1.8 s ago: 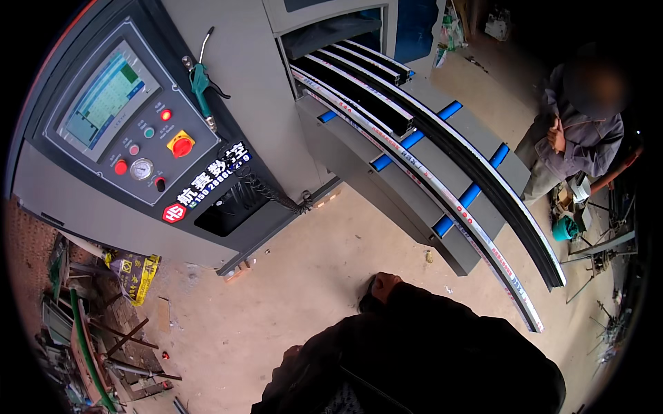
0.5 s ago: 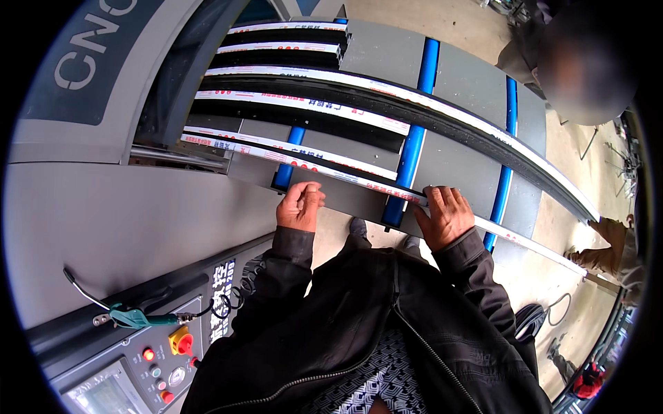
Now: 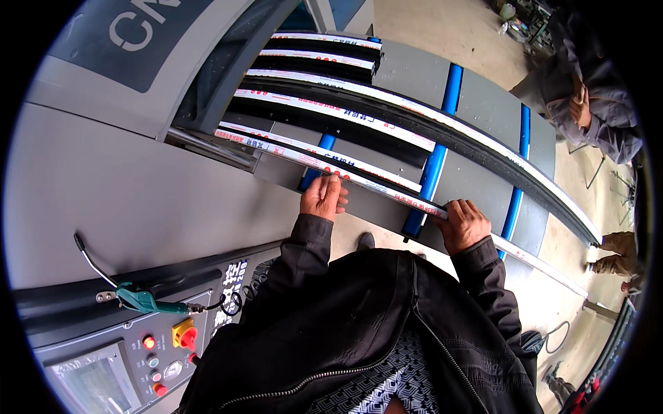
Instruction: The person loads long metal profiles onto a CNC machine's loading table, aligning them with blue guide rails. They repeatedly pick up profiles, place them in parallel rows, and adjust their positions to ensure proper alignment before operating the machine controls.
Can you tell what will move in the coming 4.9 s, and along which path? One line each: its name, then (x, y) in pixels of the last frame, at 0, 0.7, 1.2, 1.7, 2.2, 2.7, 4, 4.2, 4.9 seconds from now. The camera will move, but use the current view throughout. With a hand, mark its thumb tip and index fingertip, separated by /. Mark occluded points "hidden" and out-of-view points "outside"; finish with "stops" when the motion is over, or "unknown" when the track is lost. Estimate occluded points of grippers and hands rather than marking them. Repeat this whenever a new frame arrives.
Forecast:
long slim metal profile with white printed film: (412, 202) (427, 211) (462, 243) (476, 255) (473, 237) (514, 170) (555, 333) (541, 319) (492, 273)
left hand: (336, 177)/(341, 181) (353, 169)/(360, 187) (359, 180)/(365, 195) (430, 220)/(428, 230) (489, 272)/(485, 250) (578, 268)/(581, 231) (491, 333)/(497, 311) (476, 323)/(480, 306) (485, 303)/(489, 294)
right hand: (439, 220)/(451, 213) (488, 254)/(501, 250) (511, 275)/(521, 271) (537, 291)/(546, 289) (556, 299)/(562, 295) (564, 310)/(569, 306) (581, 365)/(571, 347) (597, 353)/(588, 343) (601, 329)/(596, 316)

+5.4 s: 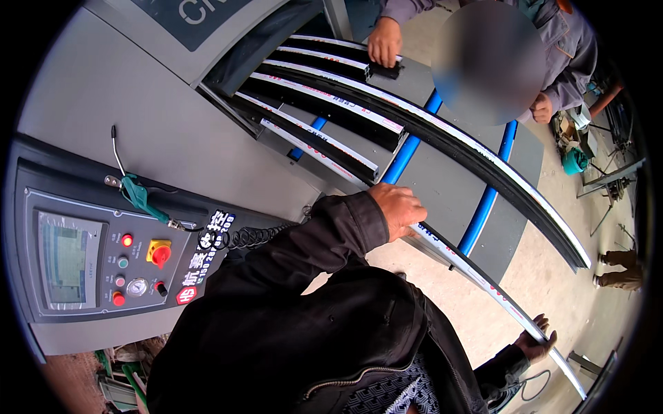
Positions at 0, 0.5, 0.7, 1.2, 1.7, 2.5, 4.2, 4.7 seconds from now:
long slim metal profile with white printed film: (440, 246) (420, 232) (418, 229) (420, 228) (426, 225) (451, 247) (499, 282) (494, 277)
left hand: (411, 235)/(411, 219) (388, 214)/(385, 200) (385, 211)/(382, 196) (388, 211)/(385, 196) (393, 210)/(389, 194) (406, 222)/(412, 204) (488, 333)/(531, 282) unknown
right hand: (555, 330)/(547, 324) (539, 320)/(529, 317) (538, 317)/(527, 314) (538, 313)/(528, 312) (542, 306)/(532, 304) (521, 286)/(509, 288) (519, 283)/(506, 277) (519, 284)/(507, 280)

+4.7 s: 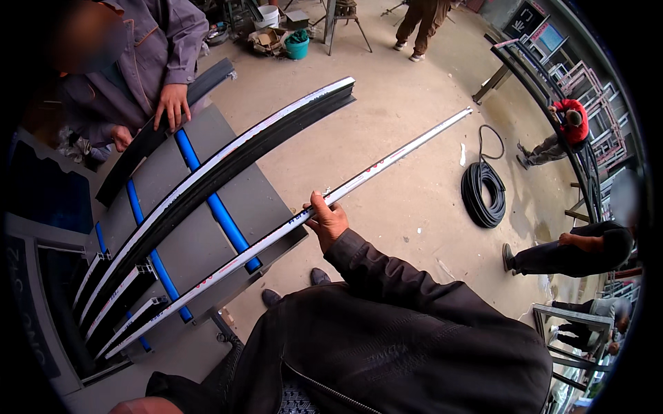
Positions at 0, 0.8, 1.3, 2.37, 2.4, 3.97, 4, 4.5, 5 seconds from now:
long slim metal profile with white printed film: (298, 219) (243, 261) (254, 252) (237, 264) (235, 268) (258, 238) (255, 239) (242, 238) (221, 269)
right hand: (315, 192)/(313, 200) (372, 169)/(362, 173) (395, 163)/(386, 164) (347, 172)/(354, 188) (344, 173)/(350, 188) (261, 247)/(269, 229) (258, 249)/(265, 231) (244, 260)/(248, 240) (254, 255)/(260, 240)

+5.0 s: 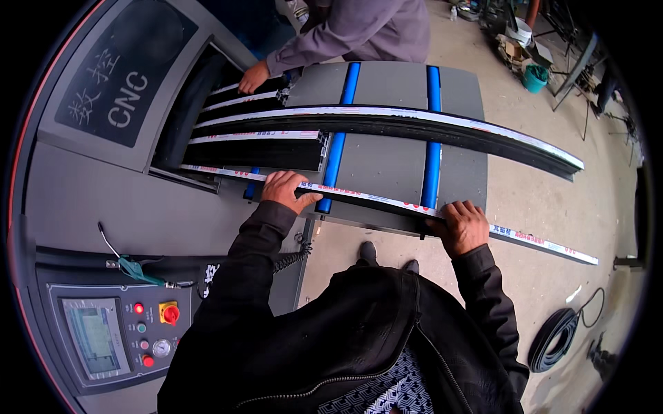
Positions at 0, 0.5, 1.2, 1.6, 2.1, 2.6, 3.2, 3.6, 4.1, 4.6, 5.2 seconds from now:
long slim metal profile with white printed film: (385, 204) (376, 214) (363, 218) (364, 219) (362, 212) stops
short black metal profile with white printed film: (249, 155) (249, 155) (249, 155) (249, 155) (260, 159) (259, 160) (261, 163) (259, 162) (261, 156) (293, 153) (410, 146)
left hand: (318, 197)/(303, 182) (312, 200)/(294, 187) (290, 195)/(274, 183) (284, 187)/(275, 177) (285, 170)/(278, 166) (287, 172)/(285, 148) (287, 180)/(291, 154) (283, 178)/(287, 157) (276, 166)/(280, 140) (281, 162)/(288, 134) (359, 155)/(389, 122)
right hand: (433, 222)/(449, 217) (429, 226)/(434, 215) (379, 212)/(387, 198) (332, 163)/(350, 167) (325, 164)/(345, 166) (325, 167)/(343, 167) (327, 166)/(348, 167) (326, 164)/(344, 171) (309, 149)/(317, 158) (371, 142)/(366, 147) (569, 195)/(545, 197)

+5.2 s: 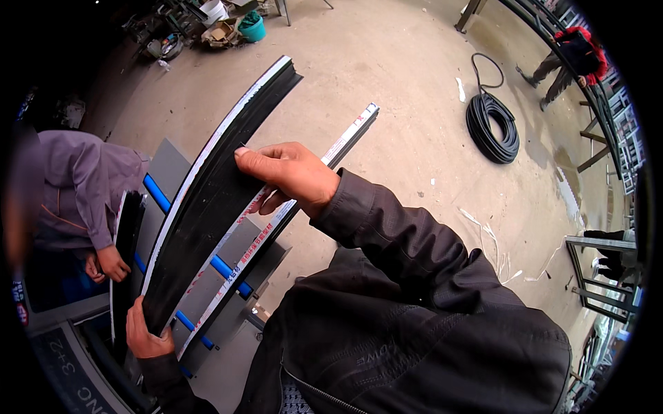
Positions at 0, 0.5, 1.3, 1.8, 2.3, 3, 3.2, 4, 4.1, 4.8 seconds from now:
short black metal profile with white printed film: (176, 269) (168, 235) (159, 229) hidden hidden (85, 296) (88, 301) (131, 302) (129, 303) (154, 291)
left hand: (161, 325)/(141, 297) (148, 290)/(139, 248) (151, 264)/(140, 218) unknown
right hand: (240, 155)/(241, 181) (336, 137)/(294, 172) (293, 182)/(283, 192) (243, 175)/(236, 186) (218, 203)/(215, 204) (239, 230)/(222, 208) (243, 227)/(224, 206) (247, 223)/(232, 196) (252, 216)/(236, 186) (258, 165)/(257, 145)

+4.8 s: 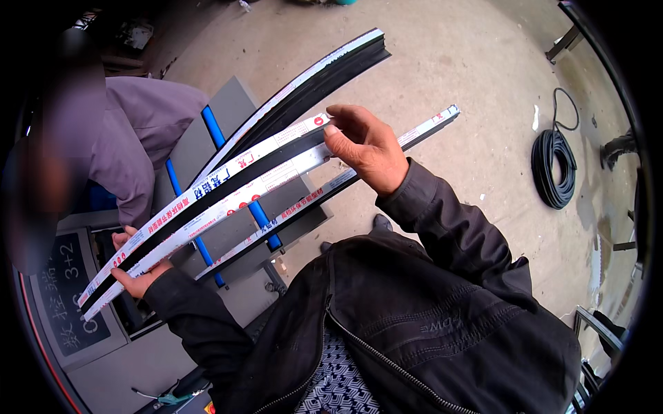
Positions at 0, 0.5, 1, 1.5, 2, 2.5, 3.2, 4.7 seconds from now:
short black metal profile with white printed film: (186, 219) (202, 216) (219, 203) (216, 201) (221, 208) (231, 214) (213, 225) (200, 275)
left hand: (111, 270)/(115, 235) (121, 271)/(133, 247) (140, 250)/(148, 246) (148, 247)/(154, 241) (156, 256)/(162, 241) (165, 249)/(175, 240) (209, 246)/(196, 250) (214, 272)/(193, 264)
right hand: (328, 133)/(331, 111) (341, 132)/(333, 99) (334, 143)/(327, 101) (257, 204)/(244, 175) (234, 206)/(235, 193) (244, 207)/(243, 197) (266, 195)/(261, 185) (216, 256)/(214, 250)

